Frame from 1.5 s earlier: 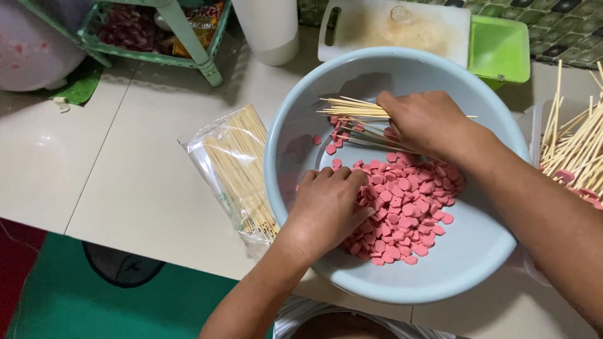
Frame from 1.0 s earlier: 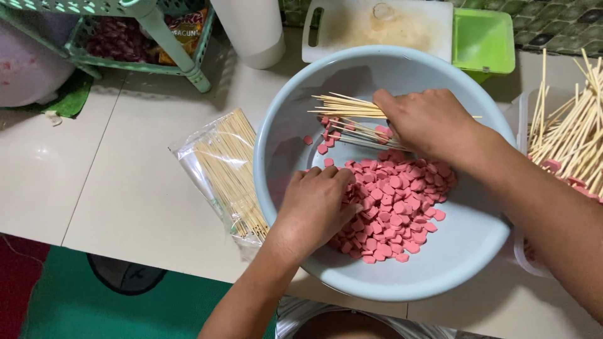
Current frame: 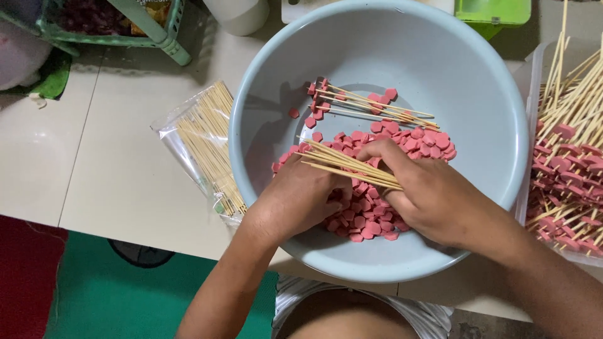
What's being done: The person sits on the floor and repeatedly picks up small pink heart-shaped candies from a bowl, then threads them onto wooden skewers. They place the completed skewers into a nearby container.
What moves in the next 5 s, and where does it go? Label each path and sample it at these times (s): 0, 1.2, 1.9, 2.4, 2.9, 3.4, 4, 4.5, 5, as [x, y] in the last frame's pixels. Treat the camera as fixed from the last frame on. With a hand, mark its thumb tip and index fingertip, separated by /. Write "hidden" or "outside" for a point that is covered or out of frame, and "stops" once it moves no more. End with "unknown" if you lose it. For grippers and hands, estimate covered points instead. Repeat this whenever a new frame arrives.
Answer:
bundle of wooden skewers: [367, 172] [378, 155] [379, 155] [380, 155] [379, 155] [394, 130] [351, 66] [351, 75] [358, 69]
small pink candy piece: hidden [319, 124] [323, 126] [328, 131] [331, 133] [343, 111] hidden hidden hidden
left hand: [330, 199]/[338, 198] [318, 132]/[316, 120] [324, 139]/[323, 122] [325, 142]/[328, 126] [329, 145]/[327, 124] [347, 188]/[344, 152] [342, 191]/[344, 159] stops
right hand: [397, 192]/[364, 164] [409, 185]/[384, 171] [403, 183]/[382, 166] [396, 180]/[383, 169] [403, 182]/[383, 167] [393, 154]/[394, 153] [378, 82]/[373, 81] [374, 85]/[371, 87] [378, 81]/[375, 79]

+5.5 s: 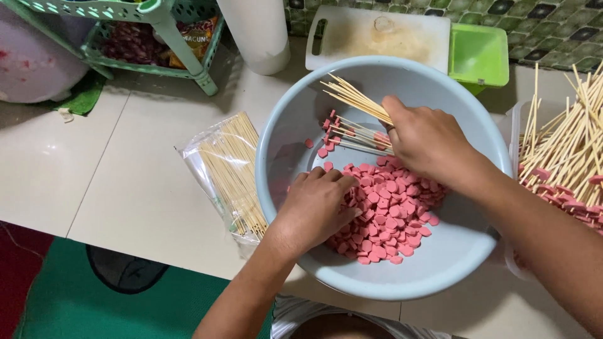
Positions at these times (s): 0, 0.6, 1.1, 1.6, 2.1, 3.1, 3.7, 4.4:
bundle of wooden skewers: [372, 107] [378, 184] [382, 195] [384, 191] [399, 178] [401, 177] stops
left hand: [351, 213]/[355, 185] [354, 218]/[362, 200] [349, 214]/[353, 204] [360, 206]/[352, 206] [350, 173]/[347, 160] [344, 163]/[343, 150] [346, 167]/[347, 149] [347, 172]/[352, 153]
right hand: [401, 126]/[394, 124] [397, 206]/[386, 199] [402, 217]/[390, 214] [396, 212]/[382, 203] [404, 202]/[397, 195] [403, 201]/[396, 195] [405, 199]/[398, 190] [405, 199]/[400, 190]

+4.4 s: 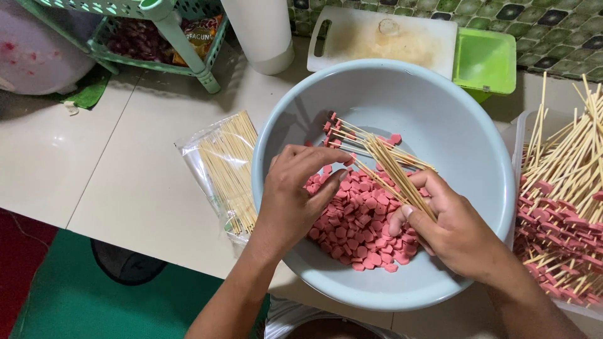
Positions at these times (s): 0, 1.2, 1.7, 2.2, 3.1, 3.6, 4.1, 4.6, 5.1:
bundle of wooden skewers: [402, 180] [370, 107] [365, 106] [362, 114] [356, 177] [387, 171] [375, 185] [379, 188] [401, 178]
left hand: [343, 176]/[348, 157] [352, 216]/[359, 193] [353, 216]/[359, 193] [327, 161]/[333, 127] [363, 178]/[365, 167] [346, 185]/[356, 177] [345, 225]/[351, 208] [354, 215]/[360, 205] [336, 165]/[342, 146]
right hand: [402, 206]/[398, 196] [386, 127]/[385, 123] [384, 123]/[382, 121] [373, 146]/[367, 152] [368, 195]/[362, 196] [395, 191]/[390, 195] [390, 202]/[381, 205] [390, 203]/[380, 202] [398, 200]/[396, 190]

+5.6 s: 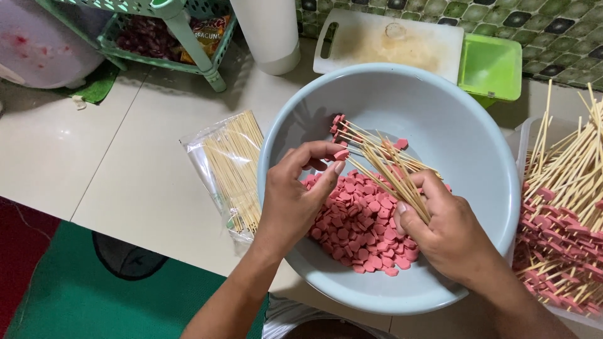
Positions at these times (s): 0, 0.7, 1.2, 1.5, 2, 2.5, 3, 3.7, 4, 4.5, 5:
bundle of wooden skewers: [402, 185] [404, 184] [403, 183] [405, 184] [408, 168] [382, 106] [371, 106] [383, 89] [386, 120] [381, 172] [379, 177]
small pink candy piece: [341, 154] [346, 157] [348, 161] [351, 166] [360, 151] hidden hidden hidden hidden hidden hidden
left hand: [340, 164]/[342, 153] [344, 169]/[347, 155] [345, 170]/[347, 160] [349, 174]/[351, 162] [366, 206]/[354, 178] [358, 219]/[356, 189] [359, 221]/[356, 190] [359, 219]/[357, 193] [354, 213]/[363, 199] [351, 229]/[360, 216] [351, 229]/[358, 218]
right hand: [401, 207]/[402, 200] [401, 203]/[400, 201] [401, 205]/[398, 198] [401, 204]/[398, 200] [404, 192]/[401, 193] [397, 135]/[405, 133] [381, 129]/[386, 125] [392, 117]/[398, 116] [396, 152]/[396, 151] [389, 195]/[383, 194] [392, 198]/[379, 194]

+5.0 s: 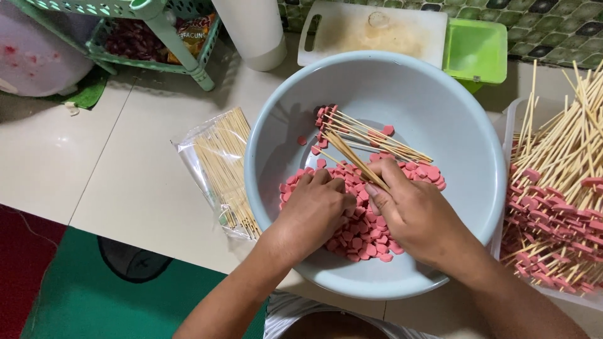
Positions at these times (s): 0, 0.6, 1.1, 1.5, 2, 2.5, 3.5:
bundle of wooden skewers: [363, 166] [377, 166] [377, 168] [377, 169] [377, 170] [376, 169] [381, 124]
left hand: [341, 220]/[348, 209] [330, 164]/[333, 154] [313, 152]/[312, 141] [315, 154]/[313, 143] [318, 157]/[317, 150] [322, 158]/[322, 149] [351, 208]/[340, 184]
right hand: [376, 187]/[365, 183] [381, 186]/[372, 174] [379, 188]/[374, 174] [379, 189]/[373, 177] [380, 190]/[376, 179] [379, 190]/[376, 179] [396, 157]/[398, 145]

